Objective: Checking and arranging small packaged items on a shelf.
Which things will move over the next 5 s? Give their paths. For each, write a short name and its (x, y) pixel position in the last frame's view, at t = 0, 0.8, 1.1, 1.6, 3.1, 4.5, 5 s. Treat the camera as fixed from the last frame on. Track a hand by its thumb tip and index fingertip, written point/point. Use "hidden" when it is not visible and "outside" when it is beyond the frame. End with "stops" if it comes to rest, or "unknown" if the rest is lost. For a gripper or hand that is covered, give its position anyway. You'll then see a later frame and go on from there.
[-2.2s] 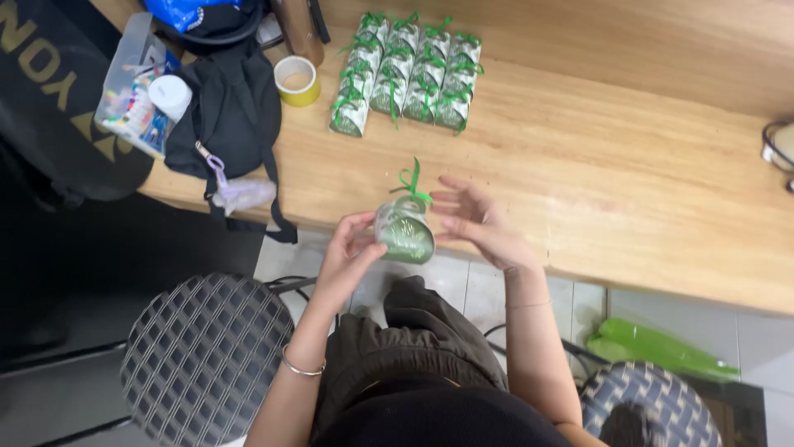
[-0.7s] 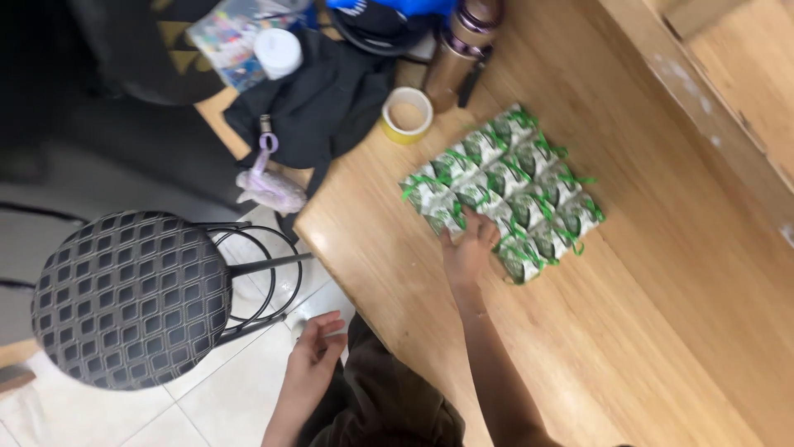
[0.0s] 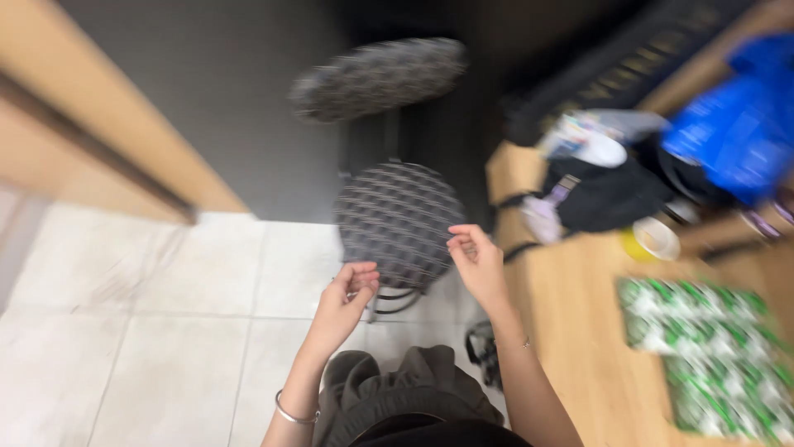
left hand: (371, 286)/(374, 266) outside outside outside unknown
right hand: (453, 242)/(452, 230) (3, 394)/outside outside outside unknown

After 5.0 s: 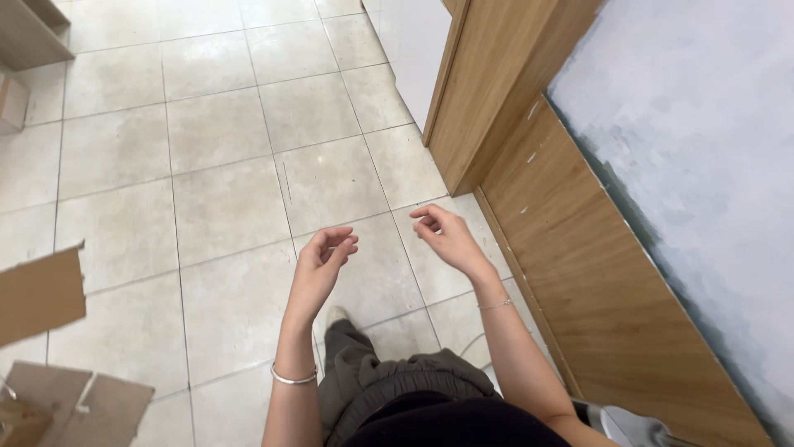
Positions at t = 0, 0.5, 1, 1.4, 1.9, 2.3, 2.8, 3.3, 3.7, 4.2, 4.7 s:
left hand: (348, 241)/(350, 230) (298, 79)/(304, 78) outside outside outside outside outside outside outside outside outside
right hand: (415, 226)/(412, 217) (350, 92)/(350, 90) outside outside outside outside outside outside outside outside outside

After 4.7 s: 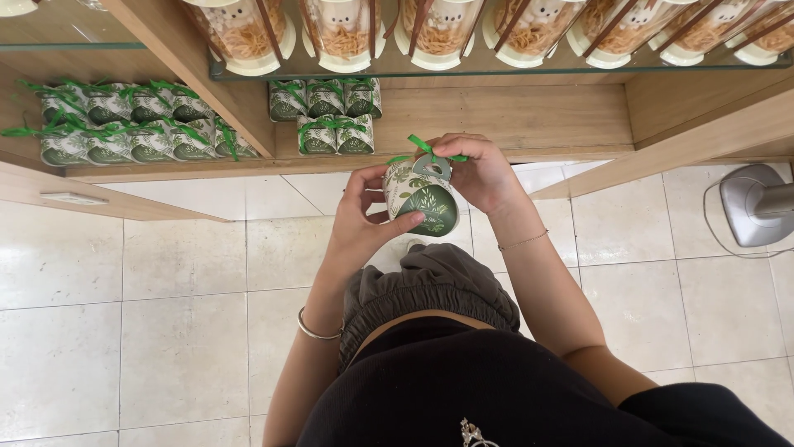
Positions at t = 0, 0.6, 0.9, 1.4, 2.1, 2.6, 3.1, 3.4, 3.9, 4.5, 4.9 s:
green and white ribboned gift box: (422, 199) (419, 203) (423, 209) (379, 179) (434, 154) (415, 188) (369, 234) (409, 243) (653, 331) outside outside
left hand: (421, 218)/(392, 171) (416, 214)/(388, 175) (419, 227)/(397, 178) (415, 198)/(351, 166) (439, 226)/(404, 157) (383, 224)/(355, 164) (360, 259)/(344, 204) (407, 275)/(389, 210) (663, 358)/(659, 293) outside outside
right hand: (446, 146)/(436, 148) (437, 151)/(430, 155) (438, 155)/(430, 159) (404, 199)/(412, 155) (439, 167)/(452, 122) (459, 182)/(419, 143) (400, 226)/(386, 201) (431, 220)/(429, 205) (698, 339)/(682, 319) outside outside

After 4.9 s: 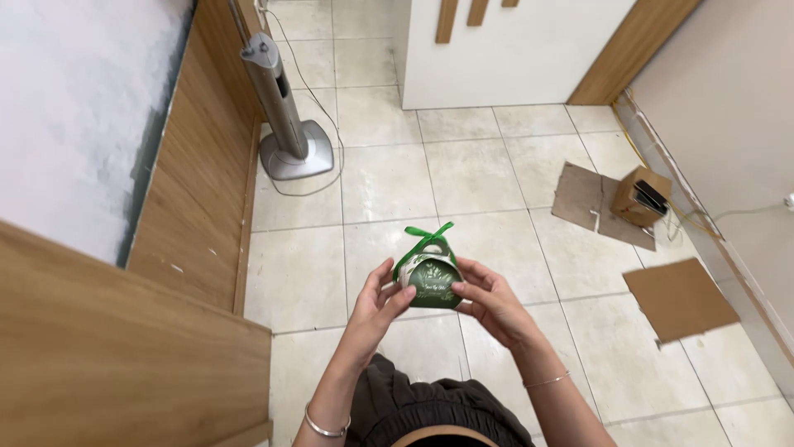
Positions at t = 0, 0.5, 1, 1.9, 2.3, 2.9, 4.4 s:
green and white ribboned gift box: (429, 277) (418, 102) outside outside outside outside outside
left hand: (410, 290)/(392, 261) (404, 118)/(395, 112) (430, 4)/(418, 9) outside outside outside outside
right hand: (456, 285)/(447, 261) (437, 120)/(433, 111) (455, 1)/(446, 1) outside outside outside outside

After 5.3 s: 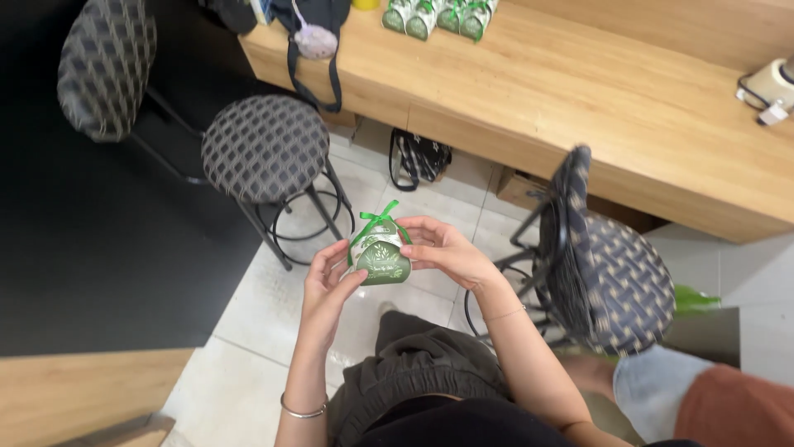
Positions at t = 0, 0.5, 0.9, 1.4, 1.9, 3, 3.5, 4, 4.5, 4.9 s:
green and white ribboned gift box: (381, 255) (396, 115) (411, 42) (445, 2) (440, 21) outside hidden hidden hidden hidden
left hand: (362, 274)/(346, 241) (378, 140)/(374, 114) (397, 54)/(403, 33) (372, 39)/(370, 31) (377, 30)/(371, 31) (378, 64)/(368, 68) (292, 186)/(277, 195) (304, 413)/(295, 425) outside outside
right hand: (405, 249)/(396, 225) (409, 114)/(408, 102) (412, 52)/(418, 44) (442, 12)/(450, 1) (436, 36)/(446, 19) outside (269, 144)/(243, 131) (236, 379)/(214, 393) outside outside

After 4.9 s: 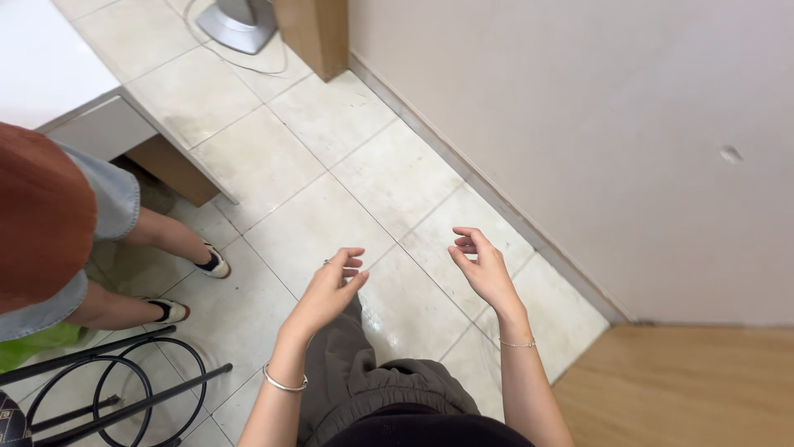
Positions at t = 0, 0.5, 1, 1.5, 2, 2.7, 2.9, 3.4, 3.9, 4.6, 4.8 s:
left hand: (366, 272)/(362, 253) (269, 86)/(262, 70) outside outside outside outside outside outside outside outside outside
right hand: (450, 247)/(454, 232) (329, 64)/(334, 52) outside outside outside outside outside outside outside outside outside

